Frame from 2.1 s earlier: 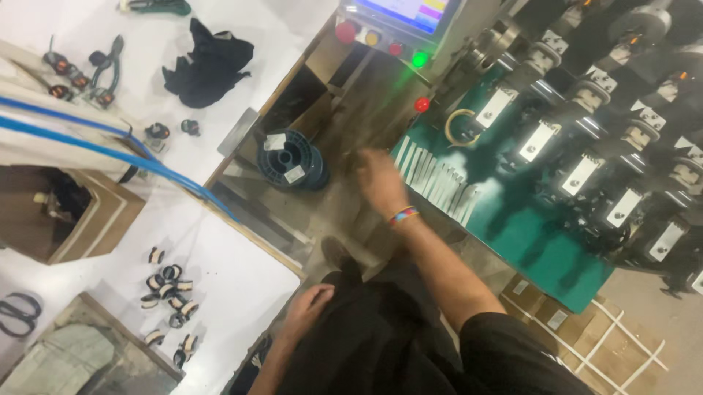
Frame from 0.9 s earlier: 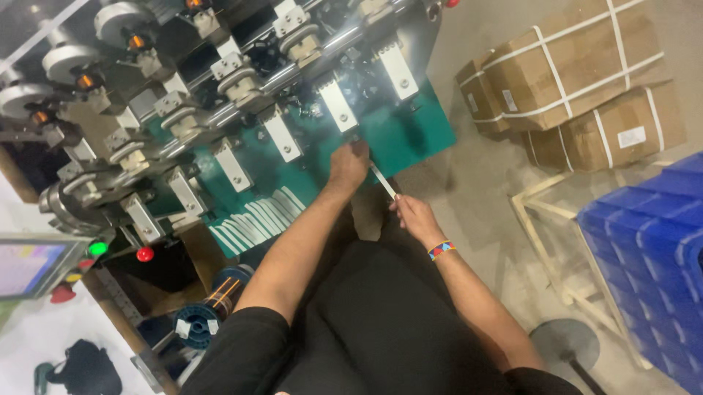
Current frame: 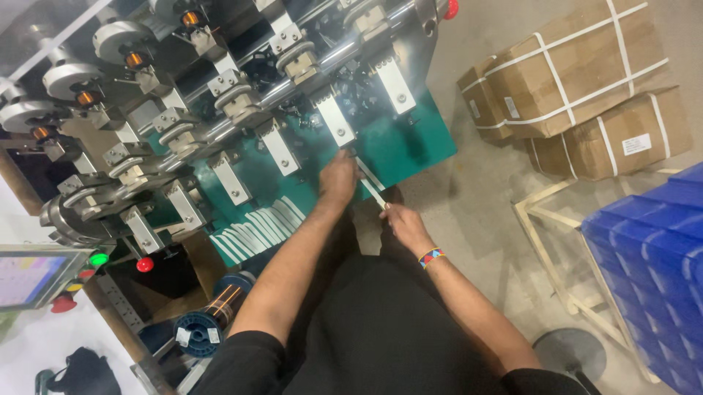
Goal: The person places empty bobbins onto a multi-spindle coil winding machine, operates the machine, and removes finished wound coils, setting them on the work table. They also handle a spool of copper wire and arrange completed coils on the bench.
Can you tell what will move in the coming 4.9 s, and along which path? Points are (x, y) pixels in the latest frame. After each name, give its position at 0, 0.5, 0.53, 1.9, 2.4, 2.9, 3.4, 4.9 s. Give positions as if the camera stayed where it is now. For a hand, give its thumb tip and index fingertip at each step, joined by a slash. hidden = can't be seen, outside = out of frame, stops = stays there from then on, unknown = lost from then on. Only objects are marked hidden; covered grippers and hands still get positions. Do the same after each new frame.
roll of cream masking tape: (388, 211) (372, 225) (373, 224) (373, 213) (366, 227) (355, 231) (356, 221) (340, 233)
strip of masking tape: (372, 192) (364, 181) stops
left hand: (361, 168)/(359, 165) (364, 216)/(356, 210) (363, 210)/(355, 205) (346, 168)/(340, 164) (353, 202)/(343, 198) (354, 226)/(343, 214) (332, 190)/(317, 178) (325, 225)/(308, 203)
right hand: (383, 201)/(379, 214) (360, 227)/(361, 221) (363, 224)/(363, 222) (366, 200)/(365, 215) (357, 224)/(360, 231) (342, 236)/(348, 229) (344, 213)/(351, 229) (324, 234)/(329, 231)

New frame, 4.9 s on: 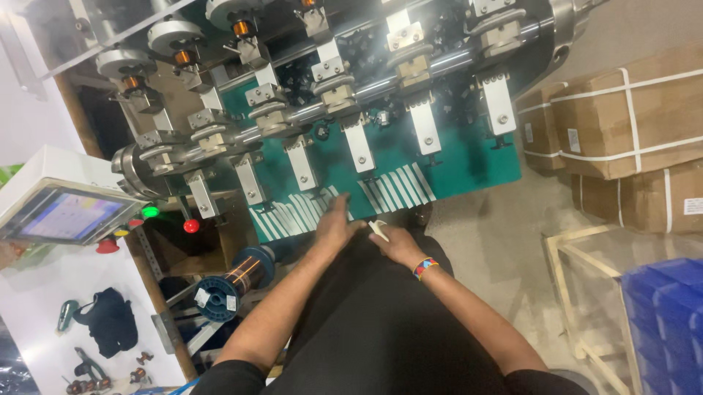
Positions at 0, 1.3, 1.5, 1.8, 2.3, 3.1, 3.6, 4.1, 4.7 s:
roll of cream masking tape: (378, 230) (366, 232) (364, 244) (365, 228) (390, 216) (251, 160) stops
left hand: (366, 219)/(353, 195) (349, 217)/(337, 191) (357, 242)/(350, 234) (339, 183)/(336, 181) (323, 265)/(322, 265) (309, 265)/(317, 280) (321, 238)/(319, 243) (291, 246)/(297, 258) (149, 205)/(179, 204)
right hand: (364, 229)/(368, 227) (351, 231)/(355, 234) (346, 249)/(352, 247) (353, 218)/(355, 236) (376, 239)/(375, 229) (421, 244)/(424, 241) unknown

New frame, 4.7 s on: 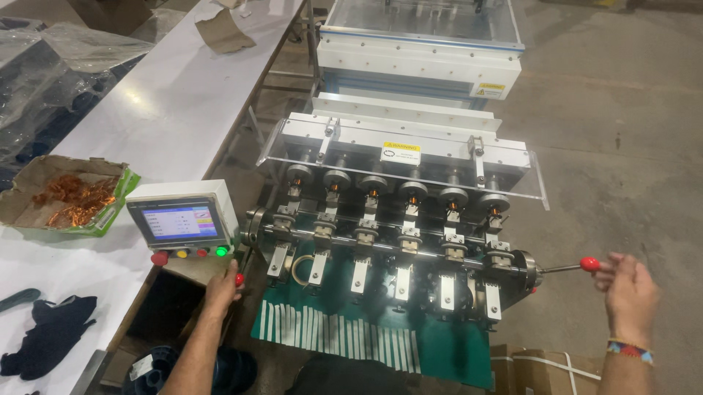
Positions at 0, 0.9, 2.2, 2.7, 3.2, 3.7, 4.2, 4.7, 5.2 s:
long steel lever with red knob: (580, 266) (567, 274) (549, 295) (572, 270) stops
small bobbin wound with copper wire: (495, 212) (495, 212) (523, 237) (490, 329) stops
left hand: (238, 254)/(245, 267) (251, 255)/(251, 273) (231, 255)/(248, 263) (216, 249)/(237, 259) (302, 370)/(300, 393) outside outside outside (269, 384)/(263, 393)
right hand: (627, 260)/(608, 263) (558, 256)/(582, 274) (575, 315)/(565, 322) (516, 253)/(505, 256) (472, 357)/(488, 350) (446, 295)/(450, 281) (449, 277)/(456, 257) (443, 287)/(454, 276) (386, 369)/(397, 358)

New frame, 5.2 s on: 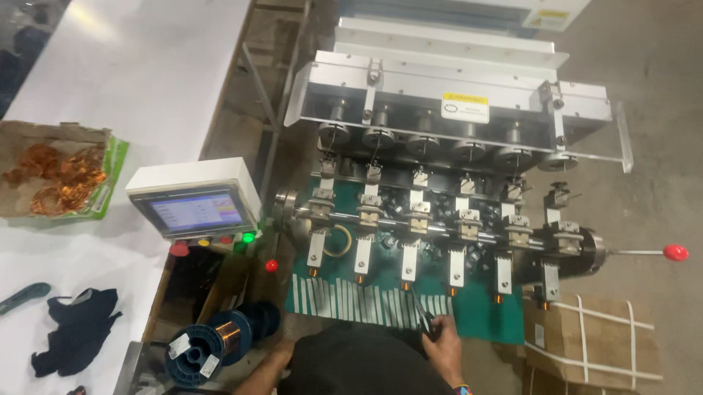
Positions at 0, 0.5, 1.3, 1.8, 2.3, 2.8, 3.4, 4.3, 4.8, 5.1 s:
large black-handled scissors: (425, 318) (395, 314) (396, 313) (416, 327) (557, 347) (677, 232) (682, 262) (576, 245) (600, 246) (513, 225)
left hand: (309, 352)/(303, 358) (308, 334)/(305, 338) (310, 336)/(308, 341) (320, 342)/(318, 347) (396, 338)/(390, 342) (579, 206)/(565, 204) (591, 209)/(587, 207) (529, 191)/(522, 189) (528, 199)/(515, 196) (471, 194)/(463, 194)
right hand: (425, 334)/(436, 323) (396, 325)/(404, 307) (396, 325)/(405, 310) (414, 340)/(425, 325) (572, 361)/(565, 344) (679, 252)/(676, 217) outside/(686, 246) (591, 259)/(584, 231) (613, 265)/(599, 232) (523, 236)/(520, 207)

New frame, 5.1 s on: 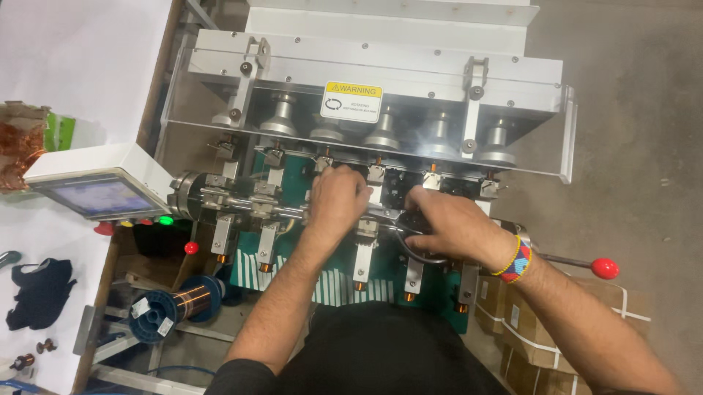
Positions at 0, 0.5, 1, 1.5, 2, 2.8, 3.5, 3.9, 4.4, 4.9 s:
large black-handled scissors: (404, 225) (434, 281) (341, 220) (396, 277) (324, 211) (332, 289) (238, 198) (316, 315) hidden hidden
left hand: (370, 186)/(362, 185) (397, 187)/(393, 189) (317, 183)/(311, 184) (335, 186)/(333, 187) (261, 156)/(253, 160) (293, 168)/(290, 168) (208, 153)/(205, 155) (241, 168)/(241, 168) (302, 197)/(294, 192) (500, 198)/(513, 185)
right hand: (412, 238)/(415, 204) (453, 298)/(439, 260) (347, 237)/(355, 199) (413, 294)/(404, 259) (330, 235)/(339, 197) (343, 306)/(337, 272) (244, 212)/(251, 186) (325, 330)/(325, 311) (426, 255)/(433, 245) (415, 324)/(416, 314)

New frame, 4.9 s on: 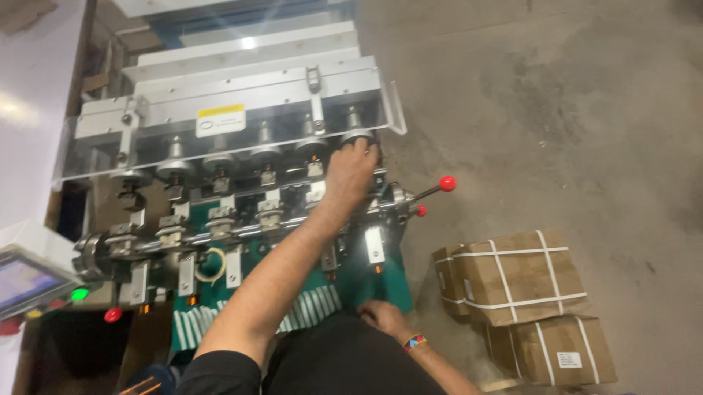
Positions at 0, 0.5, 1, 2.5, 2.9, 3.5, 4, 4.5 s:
small bobbin wound with copper wire: (378, 269) (378, 269) hidden (342, 332) (336, 317) (193, 364) (135, 350) (226, 367)
left hand: (367, 168)/(370, 154) (374, 163)/(373, 162) (371, 246)/(371, 237) (339, 168)/(340, 168) (326, 326)/(329, 304) (204, 376)/(208, 345) (181, 356)/(171, 333) (243, 371)/(249, 350)
right hand: (359, 315)/(357, 306) (422, 319)/(424, 314) (402, 277)/(390, 273) (358, 315)/(354, 336) (347, 304)/(352, 330) (249, 328)/(252, 361) (225, 334)/(211, 347) (256, 341)/(261, 345)

